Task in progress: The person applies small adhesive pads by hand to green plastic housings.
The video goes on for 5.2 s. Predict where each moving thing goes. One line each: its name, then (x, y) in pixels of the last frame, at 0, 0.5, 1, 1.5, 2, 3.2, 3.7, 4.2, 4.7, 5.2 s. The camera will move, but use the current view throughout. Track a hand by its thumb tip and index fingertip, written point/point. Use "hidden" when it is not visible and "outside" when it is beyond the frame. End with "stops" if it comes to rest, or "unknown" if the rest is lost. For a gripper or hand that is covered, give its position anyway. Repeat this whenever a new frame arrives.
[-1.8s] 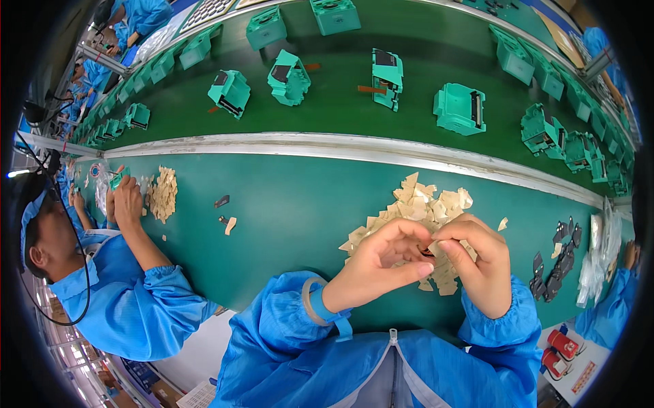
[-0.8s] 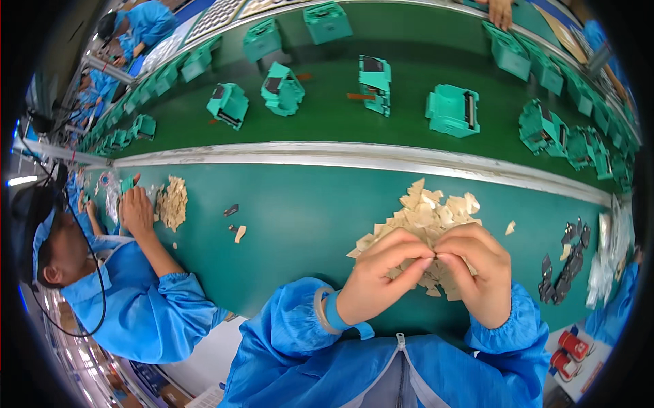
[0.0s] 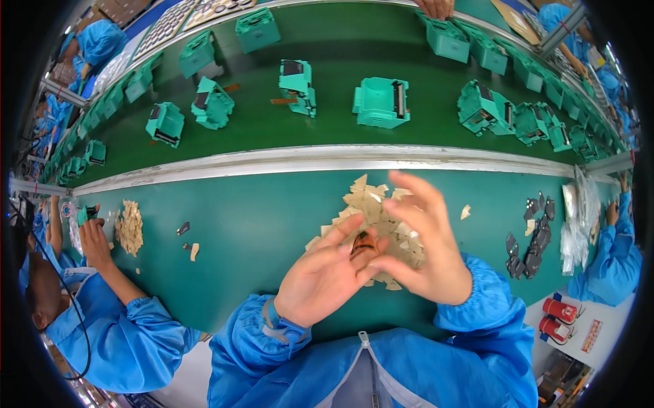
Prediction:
green plastic housing: (381, 102) (381, 102) (381, 102) (396, 128) (403, 265) (390, 266) (390, 266) (390, 266) (417, 262) (429, 259)
black adhesive pad: (362, 244) (386, 264) (391, 50) hidden hidden (428, 233) (417, 227) (437, 220) (472, 233) (472, 225)
left hand: (344, 248)/(362, 217) (364, 261)/(382, 220) (338, 224)/(363, 211) (380, 217)/(327, 162) (416, 271)/(439, 227) (415, 257)/(409, 238) (410, 245)/(408, 241) (430, 256)/(429, 228) (435, 261)/(443, 225) (447, 245)/(448, 216)
right hand: (381, 256)/(385, 204) (404, 266)/(397, 263) (402, 137)/(404, 50) (430, 130)/(426, 75) (495, 207)/(497, 131) (432, 238)/(442, 226) (423, 253)/(433, 208) (448, 232)/(457, 219) (462, 245)/(481, 225) (460, 234)/(476, 222)

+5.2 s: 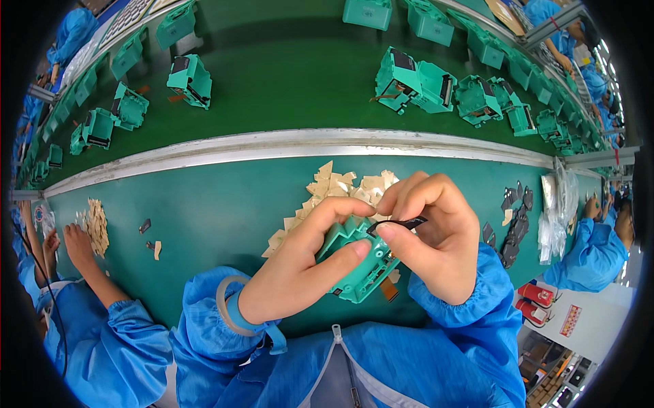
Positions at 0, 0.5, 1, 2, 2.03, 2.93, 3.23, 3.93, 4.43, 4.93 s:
green plastic housing: (358, 260) (365, 261) (368, 253) (369, 256) (369, 256) (384, 263) (387, 265) (397, 274) (396, 231) (402, 199)
black adhesive pad: (396, 224) (402, 225) (406, 220) (427, 253) (427, 253) (440, 258) (446, 258) (430, 279) (408, 194) hidden
left hand: (367, 248)/(372, 212) (376, 247)/(378, 217) (379, 245)/(380, 217) (395, 278)/(382, 233) (396, 280)/(383, 236) (414, 290)/(408, 244) (417, 292)/(410, 251) (421, 309)/(419, 275) (393, 209)/(397, 179) (429, 221)/(397, 171)
right hand: (381, 234)/(401, 220) (385, 234)/(404, 221) (394, 232)/(410, 218) (418, 264)/(435, 245) (417, 265)/(435, 246) (436, 264)/(449, 248) (443, 265)/(455, 250) (449, 240)/(465, 168) (474, 178)/(439, 170) (463, 256)/(457, 173)

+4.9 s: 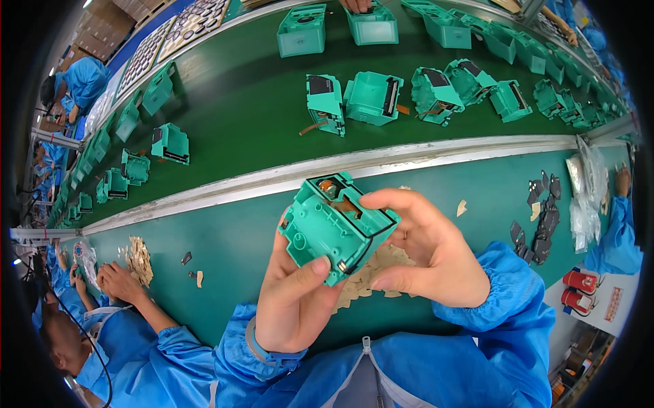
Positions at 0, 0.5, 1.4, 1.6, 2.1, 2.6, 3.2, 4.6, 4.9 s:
green plastic housing: (336, 226) (345, 235) (360, 228) (361, 227) (370, 220) (371, 215) (224, 109) (161, 143) (161, 143)
left hand: (321, 254)/(313, 203) (353, 279)/(297, 206) (368, 267)/(327, 207) (372, 266)/(331, 206) (380, 256)/(338, 197) (379, 241)/(354, 193) (239, 117)/(214, 95) (479, 251)/(484, 222) (479, 246)/(478, 235)
right hand: (373, 290)/(364, 200) (378, 289)/(380, 207) (411, 257)/(397, 203) (417, 241)/(397, 197) (426, 244)/(402, 205) (415, 228)/(406, 187) (560, 214)/(560, 208) (489, 240)/(491, 223) (497, 244)/(506, 233)

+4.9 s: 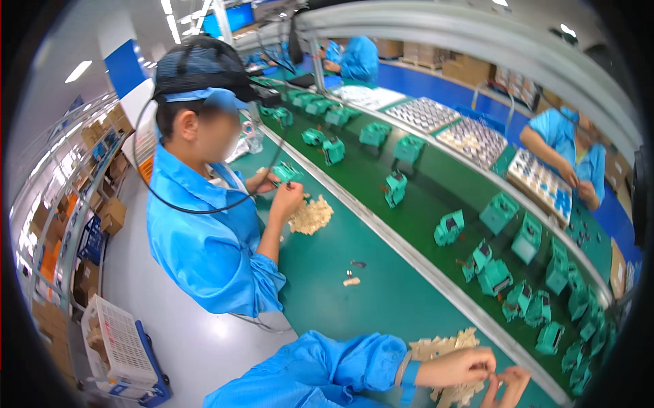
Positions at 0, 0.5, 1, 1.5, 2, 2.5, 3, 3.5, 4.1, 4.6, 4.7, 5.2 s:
black adhesive pad: hidden (480, 365) (479, 367) (481, 369) (486, 368) (489, 359) (492, 379) (489, 383) (492, 371) (487, 379) (484, 379) (531, 374)
beige backing paper: hidden hidden (480, 366) (483, 367) (507, 369) hidden hidden hidden hidden hidden hidden hidden
beige backing paper: hidden hidden hidden hidden hidden (489, 367) (494, 379) (490, 382) (491, 379) hidden hidden hidden
left hand: (486, 375)/(488, 372) (472, 371)/(480, 364) (468, 370)/(479, 366) (469, 374)/(480, 370) (476, 371)/(483, 367) (480, 371)/(482, 362) (479, 384)/(487, 376) (480, 384)/(488, 380) (486, 372)/(495, 364) (475, 379)/(484, 387) (472, 380)/(481, 388) (471, 273)/(481, 268)
right hand: (496, 376)/(504, 371) (481, 372)/(493, 363) (476, 379)/(490, 367) (480, 379)/(491, 371) (506, 377)/(513, 374) (495, 374)/(500, 368) (499, 380)/(506, 372) (489, 387)/(499, 381) (495, 390)/(497, 387) (496, 382)/(487, 382) (490, 383)/(484, 383) (523, 381)/(533, 376)

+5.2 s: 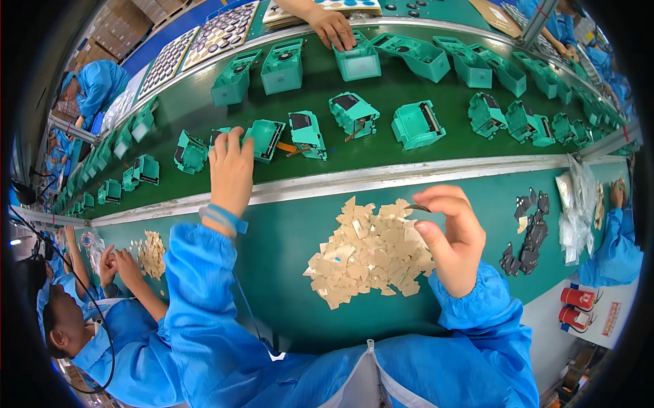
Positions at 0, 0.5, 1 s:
green plastic housing: (264, 140) (226, 113) (402, 244)
black adhesive pad: (419, 208) (450, 186) (470, 167)
left hand: (249, 163)/(251, 150) (231, 163)/(223, 143) (390, 287)/(384, 213)
right hand: (416, 225)/(426, 209) (432, 229)/(461, 181) (406, 277)/(467, 180)

